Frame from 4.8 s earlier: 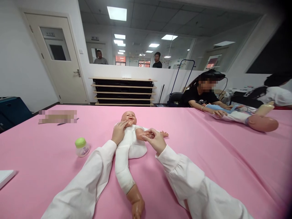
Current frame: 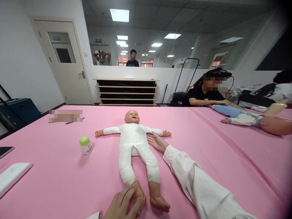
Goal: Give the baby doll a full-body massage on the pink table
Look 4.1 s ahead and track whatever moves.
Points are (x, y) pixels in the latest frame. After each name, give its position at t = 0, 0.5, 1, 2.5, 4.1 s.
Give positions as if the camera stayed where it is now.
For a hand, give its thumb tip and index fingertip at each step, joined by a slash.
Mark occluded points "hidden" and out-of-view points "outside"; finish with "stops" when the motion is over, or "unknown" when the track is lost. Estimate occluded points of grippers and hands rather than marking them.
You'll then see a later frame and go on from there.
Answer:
right hand: (151, 131)/(147, 133) (164, 128)/(163, 124) (151, 113)/(151, 111) (158, 119)/(161, 116) (161, 121)/(163, 119)

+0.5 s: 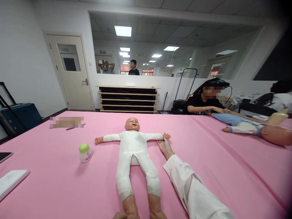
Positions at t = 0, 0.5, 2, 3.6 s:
right hand: (164, 136)/(164, 132) (151, 121)/(151, 118) (158, 126)/(161, 123) (161, 129)/(163, 127)

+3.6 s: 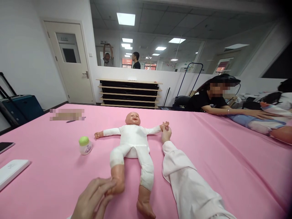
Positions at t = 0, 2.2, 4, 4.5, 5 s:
left hand: (109, 193)/(116, 184) (169, 134)/(167, 132) unknown
right hand: (162, 124)/(164, 123) (168, 131)/(165, 131) (165, 133)/(163, 133) (170, 132)/(164, 134) (169, 132)/(167, 133)

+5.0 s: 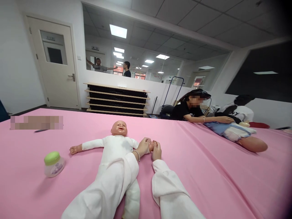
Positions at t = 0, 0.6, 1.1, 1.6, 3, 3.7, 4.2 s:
right hand: (155, 142)/(153, 142) (157, 144)/(156, 139) (100, 128)/(95, 126) (80, 138)/(76, 139) (82, 142)/(79, 139) stops

